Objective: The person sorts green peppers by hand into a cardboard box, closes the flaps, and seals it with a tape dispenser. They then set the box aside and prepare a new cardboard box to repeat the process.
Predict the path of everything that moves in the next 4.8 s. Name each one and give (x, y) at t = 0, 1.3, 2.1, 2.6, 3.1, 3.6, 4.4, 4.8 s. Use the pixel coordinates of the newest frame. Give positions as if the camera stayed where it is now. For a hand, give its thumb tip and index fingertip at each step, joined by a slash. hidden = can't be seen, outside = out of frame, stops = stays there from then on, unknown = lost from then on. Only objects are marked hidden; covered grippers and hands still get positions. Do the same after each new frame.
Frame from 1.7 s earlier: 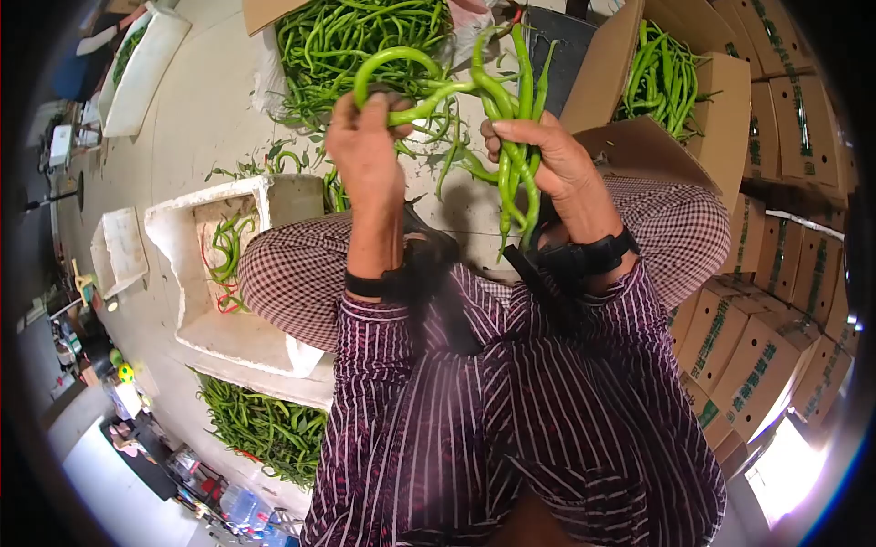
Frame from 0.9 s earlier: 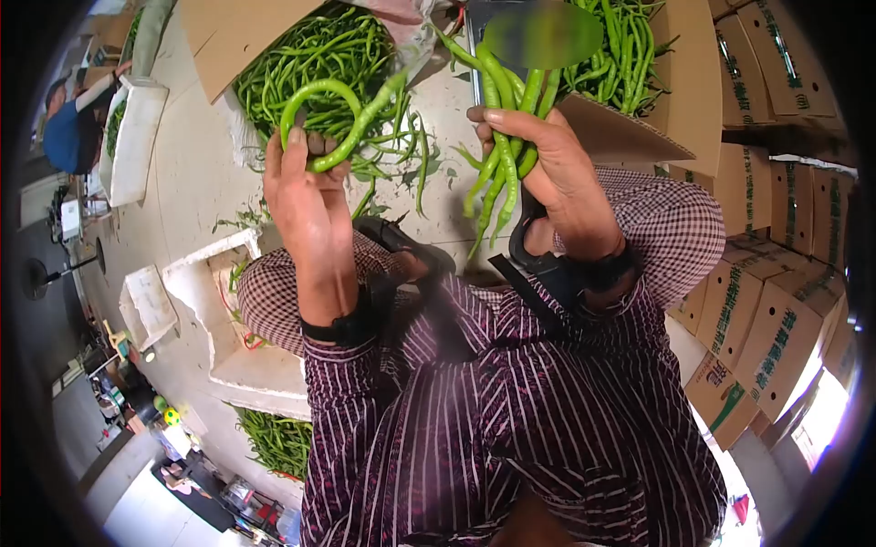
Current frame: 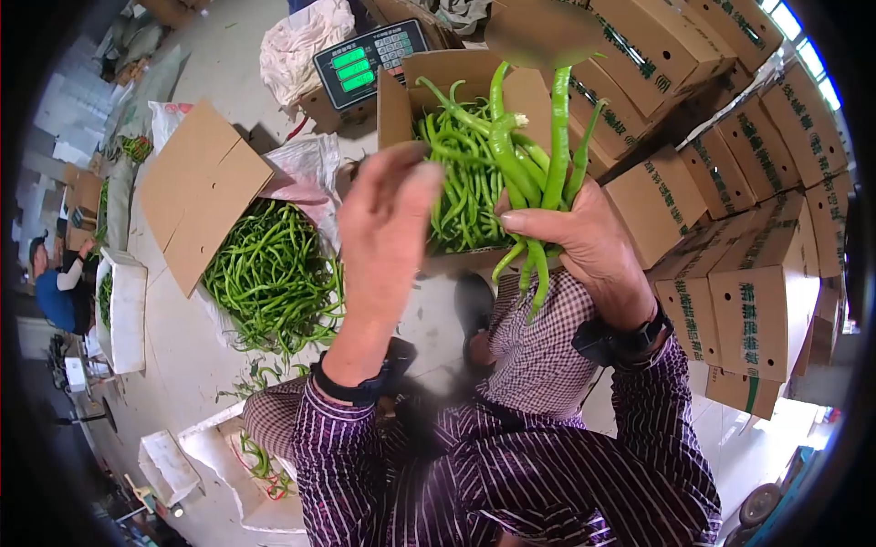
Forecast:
bunch of long green peppers: (534, 185) (557, 114) (469, 156) (432, 151) (432, 151) hidden hidden hidden
left hand: (433, 172)/(417, 149) (164, 333)/(166, 317) (235, 479)/(234, 481) (237, 468)/(225, 466) (264, 357)/(251, 341) (262, 335)/(250, 320) (284, 311)/(282, 295) (290, 305)/(289, 300)
right hand: (510, 218)/(501, 170) (556, 80)/(521, 77) (448, 112)/(453, 124) (445, 195)/(453, 180) (447, 275)/(433, 265) (402, 337)/(399, 336) (388, 336)/(391, 338) (390, 339)/(391, 338)

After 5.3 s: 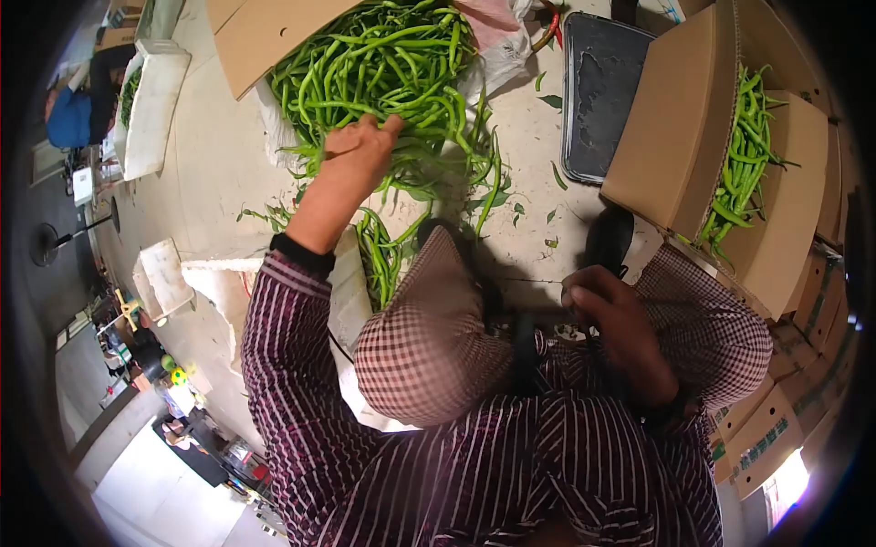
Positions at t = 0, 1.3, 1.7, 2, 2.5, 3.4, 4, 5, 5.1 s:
large handful of green peppers: (367, 123) (377, 233) (431, 277) (435, 258) (382, 265) (351, 258) (362, 268) (435, 303) (439, 317)
two long curved green peppers: hidden hidden hidden hidden (649, 282) (586, 371) (838, 289) hidden hidden
left hand: (379, 146)/(393, 121) (343, 276)/(372, 214) (440, 309)/(427, 254) (466, 297)/(435, 256) (351, 281)/(361, 253) (315, 274)/(327, 255) (340, 284)/(348, 261) (446, 344)/(446, 280) (470, 365)/(464, 293)
right hand: (577, 296)/(570, 290) (497, 330)/(498, 237) (553, 368)/(521, 279) (547, 267)/(541, 208) (686, 281)/(684, 230) (621, 346)/(575, 321) unknown

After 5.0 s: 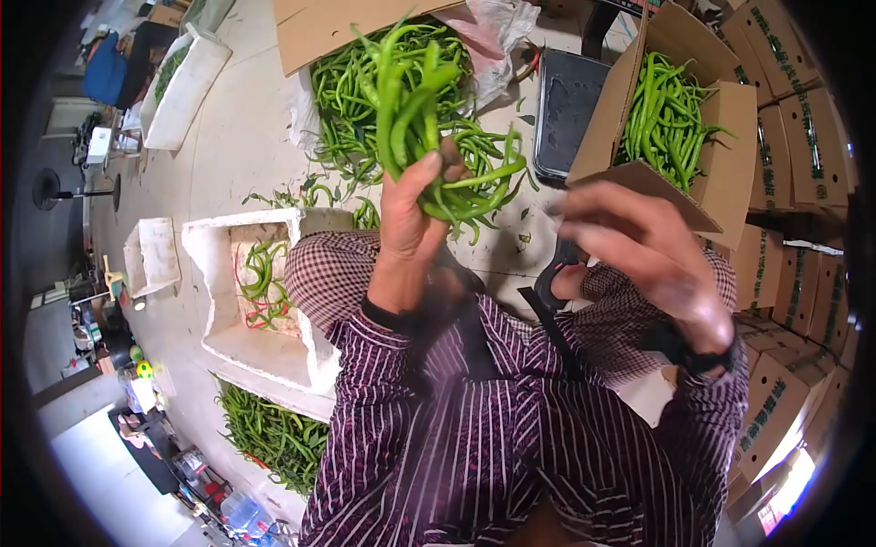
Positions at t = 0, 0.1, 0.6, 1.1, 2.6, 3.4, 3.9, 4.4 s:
large handful of green peppers: (427, 137) (431, 137) (457, 143) (430, 144) (460, 157) (418, 161) (462, 120) (632, 68)
few curved green peppers: hidden hidden hidden hidden (519, 144) (583, 142) (719, 140) (784, 165)
left hand: (432, 155)/(435, 130) (447, 168)/(446, 135) (450, 166)/(446, 150) (414, 159)/(411, 151) (448, 167)/(452, 150) (440, 168)/(445, 141) (533, 128)/(545, 87) (724, 81)/(723, 67)
right hand: (583, 235)/(565, 221) (528, 198)/(517, 186) (492, 123)/(502, 106) (380, 142)/(395, 124) (493, 181)/(484, 164) (597, 152)/(571, 149) (772, 193)/(741, 164) (828, 212)/(815, 192)

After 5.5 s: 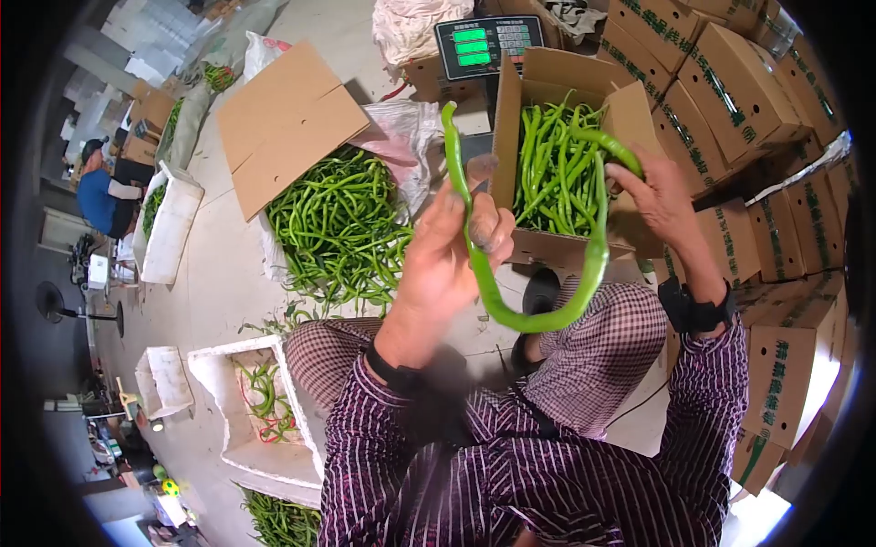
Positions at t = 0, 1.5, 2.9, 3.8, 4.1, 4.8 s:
open cardboard box of peppers: (568, 161) (568, 161) (568, 161) (532, 180) stops
few curved green peppers: (613, 153) (575, 205) (575, 205) hidden hidden hidden
left hand: (448, 192)/(489, 160) (298, 444)/(302, 443) (396, 229)/(400, 224) (460, 189)/(463, 185) (458, 187)/(465, 184) (434, 165)/(437, 166)
right hand: (616, 169)/(610, 150) (618, 419)/(617, 411) (683, 244)/(663, 241) (609, 191)/(607, 182) (608, 185)/(604, 179) (633, 152)/(642, 145)

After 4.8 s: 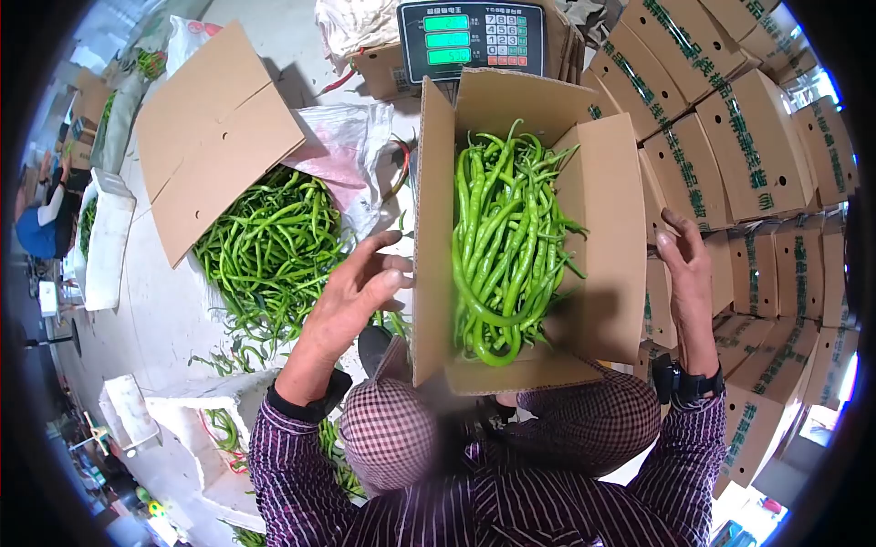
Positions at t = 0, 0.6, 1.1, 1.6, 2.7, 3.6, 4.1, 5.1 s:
small handful of green peppers: hidden hidden hidden (335, 292) (207, 307) (226, 415) (245, 401) (695, 279)
hooked green pepper: hidden hidden hidden hidden (225, 314) (268, 453) (272, 422) (215, 434)
left hand: (401, 273)/(399, 241) (377, 299)/(381, 285) (340, 346)/(337, 345) (355, 296)/(341, 282) (198, 312)/(199, 281) (227, 453)/(210, 389) (225, 421)/(222, 372) (195, 418)/(205, 399)
right hand: (659, 238)/(664, 216) (564, 332)/(549, 295) (562, 228)/(540, 216) (565, 335)/(545, 296) (489, 473)/(471, 448) (323, 465)/(302, 423) (309, 446)/(288, 415) (668, 273)/(660, 223)

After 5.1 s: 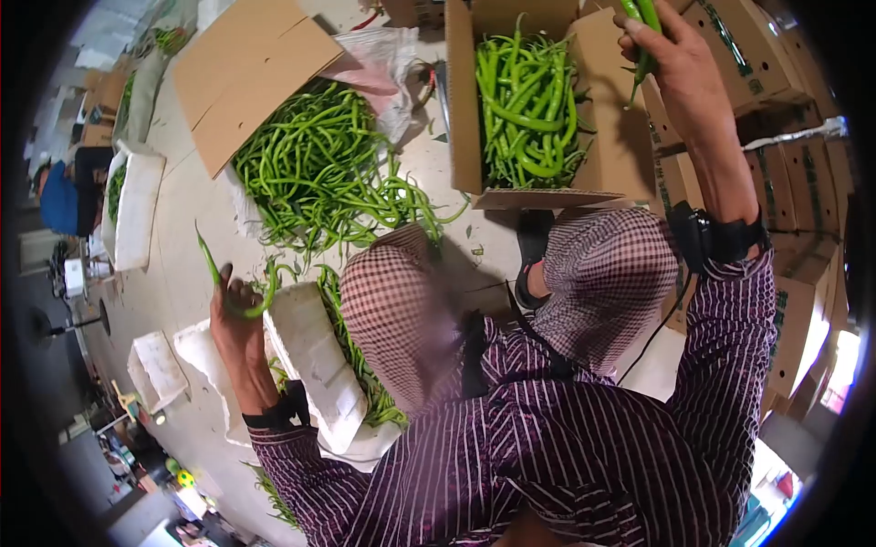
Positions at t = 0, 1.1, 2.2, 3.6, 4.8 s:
small handful of green peppers: (643, 30) (548, 121) (545, 94) hidden hidden
curved green pepper: hidden hidden (599, 157) (625, 147) (564, 161)
left hand: (217, 283)/(231, 267) (500, 147)/(510, 117) (491, 113)/(508, 99) (579, 141)/(602, 123) (500, 57)/(504, 26)
right hand: (621, 30)/(608, 9) (579, 127)/(583, 117) (584, 102)/(571, 75) (647, 143)/(639, 122) (582, 83)/(564, 59)

